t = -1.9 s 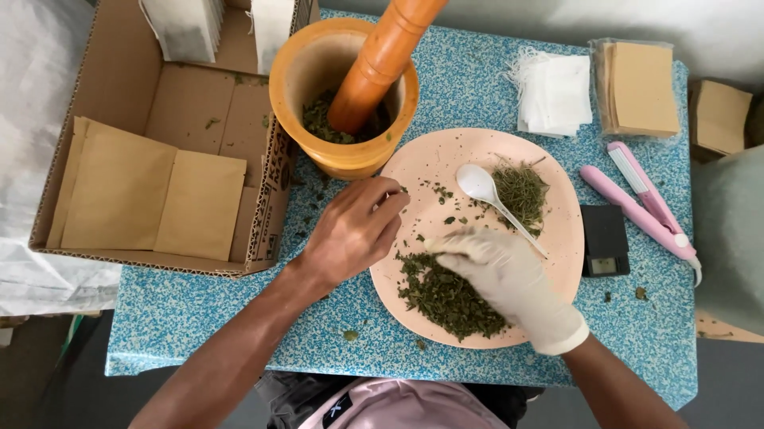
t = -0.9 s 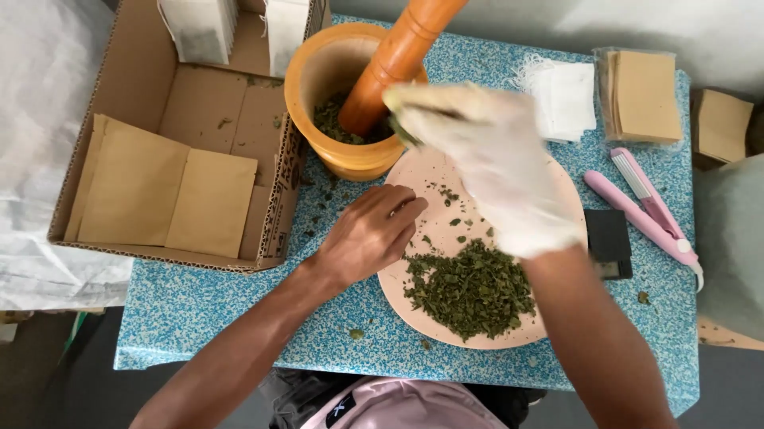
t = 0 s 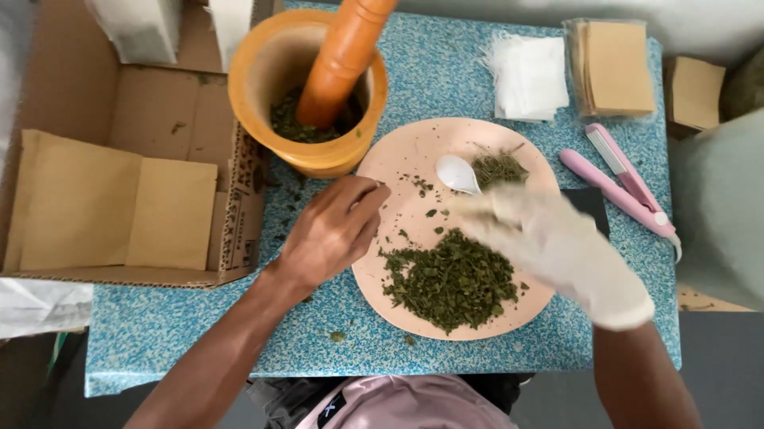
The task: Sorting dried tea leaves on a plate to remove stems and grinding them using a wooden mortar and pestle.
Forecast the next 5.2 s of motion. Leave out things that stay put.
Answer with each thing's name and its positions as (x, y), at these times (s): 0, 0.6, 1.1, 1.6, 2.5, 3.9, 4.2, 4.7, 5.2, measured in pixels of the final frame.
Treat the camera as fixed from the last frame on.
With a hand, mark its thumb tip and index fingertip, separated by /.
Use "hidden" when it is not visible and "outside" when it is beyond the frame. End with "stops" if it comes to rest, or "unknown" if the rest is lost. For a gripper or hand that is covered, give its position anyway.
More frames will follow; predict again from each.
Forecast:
pile of dried green tea leaves: (449, 281) (427, 278) (434, 279) (435, 280) (438, 281) (427, 285) (426, 285) (440, 278) (439, 276)
left hand: (371, 204)/(387, 198) (379, 210)/(397, 206) (377, 210)/(396, 205) (376, 210)/(396, 204) (388, 211)/(400, 202) (379, 210)/(403, 199) (381, 214)/(404, 203) (381, 213)/(400, 205) (384, 218)/(397, 200)
right hand: (461, 221)/(446, 209) (443, 265)/(426, 229) (468, 265)/(449, 235) (458, 260)/(447, 236) (441, 189)/(429, 173) (409, 249)/(403, 235) (420, 252)/(405, 233) (438, 234)/(429, 217) (402, 128)/(391, 124)

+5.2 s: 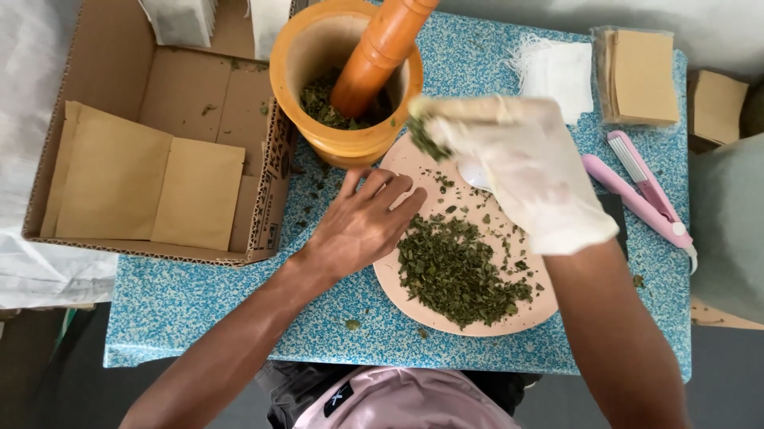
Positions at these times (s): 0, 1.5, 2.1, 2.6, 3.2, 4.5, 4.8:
pile of dried green tea leaves: (457, 271) (444, 275) (446, 275) (435, 276) (461, 285) stops
left hand: (405, 211)/(420, 193) (396, 194)/(422, 197) (401, 195)/(424, 202) (395, 194)/(422, 199) (428, 236)/(447, 236) (411, 234)/(436, 207) (416, 215)/(430, 202)
right hand: (435, 120)/(423, 116) (453, 252)/(446, 224) (496, 273)/(467, 223) (452, 271)/(431, 240) (460, 256)/(464, 239) (357, 119)/(306, 63) (469, 148)/(457, 153)

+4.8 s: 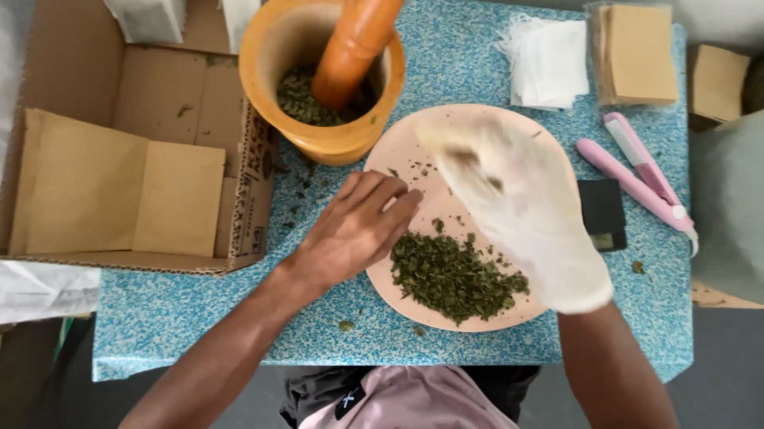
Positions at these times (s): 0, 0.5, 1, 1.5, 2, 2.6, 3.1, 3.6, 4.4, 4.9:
pile of dried green tea leaves: (454, 278) (454, 278) (454, 278) (454, 278) (454, 278) (454, 278) (454, 278) (454, 278) (433, 280) (452, 273)
left hand: (404, 211)/(417, 197) (417, 232)/(432, 227) (439, 253)/(448, 245) (442, 259)/(448, 256) (436, 252)/(444, 254) (426, 230)/(432, 230) (426, 227)/(421, 228) (404, 202)/(402, 204) (412, 214)/(421, 209) (420, 228)/(428, 224)
right hand: (451, 141)/(438, 147) (451, 256)/(454, 239) (462, 258)/(461, 250) (455, 251)/(456, 246) (454, 257)/(457, 249) (462, 232)/(466, 230) (360, 96)/(356, 87) (451, 175)/(461, 197) (440, 253)/(422, 241) (458, 244)/(457, 228)

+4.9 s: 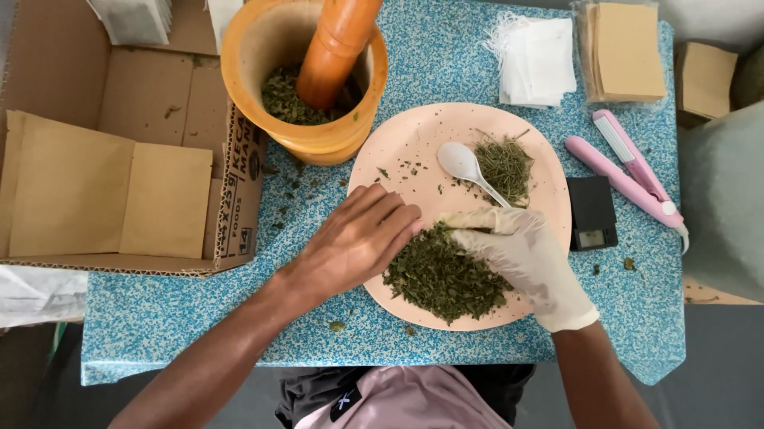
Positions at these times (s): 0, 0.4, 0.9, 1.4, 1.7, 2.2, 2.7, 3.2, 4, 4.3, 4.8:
pile of dried green tea leaves: (443, 273) (443, 277) (443, 277) (443, 277) (443, 277) (442, 276) (433, 272) (423, 271) (429, 271) stops
left hand: (411, 228)/(418, 223) (412, 223)/(408, 221) (403, 224)/(411, 212) (413, 220)/(407, 217) (415, 223)/(411, 219) (411, 225)/(412, 218) (414, 227)/(416, 220) (415, 227)/(415, 218) (408, 227)/(422, 216) (408, 228)/(412, 214) (384, 212)/(404, 201)
right hand: (448, 243)/(448, 227) (429, 141)/(414, 118) (296, 87)/(288, 49) (470, 242)/(461, 229) (521, 292)/(497, 255) (493, 314)/(489, 243) (465, 298)/(469, 243) (456, 267)/(455, 251) (469, 240)/(470, 216) (372, 116)/(342, 91) (338, 99)/(316, 59)

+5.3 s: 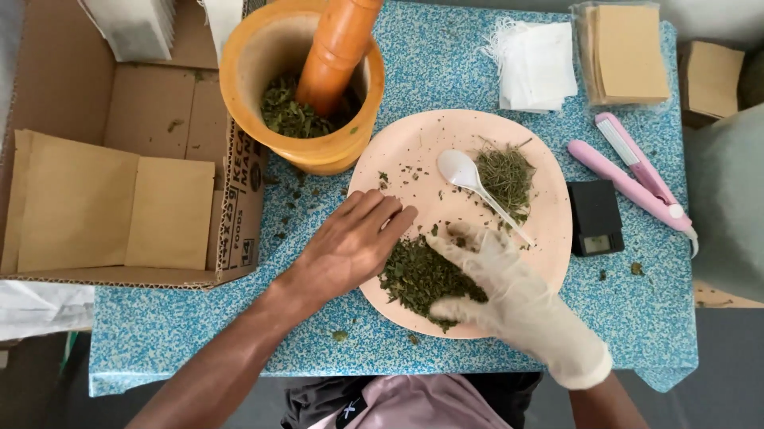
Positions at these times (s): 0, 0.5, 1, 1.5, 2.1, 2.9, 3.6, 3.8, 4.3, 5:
left hand: (381, 221)/(410, 216) (382, 218)/(410, 213) (376, 211)/(406, 196) (411, 226)/(421, 179) (376, 234)/(415, 201) (358, 221)/(411, 197) (408, 238)/(421, 232) (398, 230)/(417, 222) (393, 225)/(418, 211) (401, 231)/(420, 224)
right hand: (439, 314)/(431, 239) (446, 296)/(433, 262) (445, 261)/(447, 244) (412, 147)/(403, 125) (298, 97)/(290, 49) (431, 239)/(430, 233) (514, 203)/(504, 195) (537, 185)/(543, 173) (434, 262)/(423, 252) (445, 269)/(440, 259)

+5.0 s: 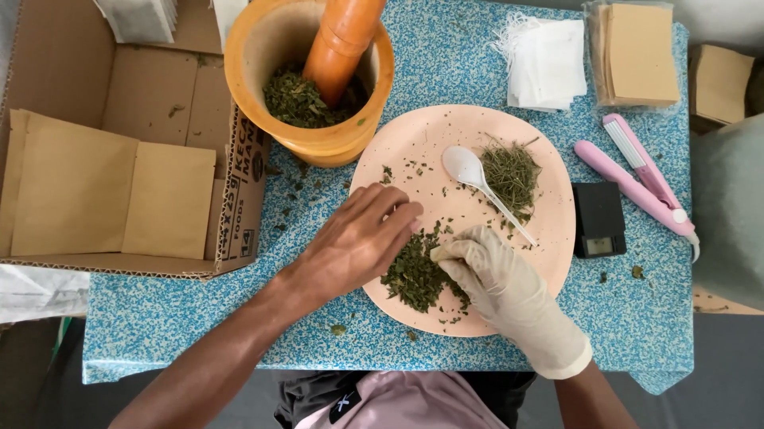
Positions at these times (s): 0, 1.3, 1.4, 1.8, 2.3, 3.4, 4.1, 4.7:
left hand: (403, 227)/(423, 220) (434, 265)/(433, 264) (434, 261)/(431, 262) (431, 252)/(430, 257) (430, 248)/(428, 255) (423, 243)/(422, 238) (404, 233)/(427, 223) (402, 227)/(417, 216)
right hand: (446, 265)/(441, 255) (454, 265)/(451, 260) (449, 260)/(444, 256) (435, 253)/(434, 251) (443, 266)/(438, 267) (547, 200)/(556, 188) (459, 286)/(451, 257) (423, 287)/(397, 255)

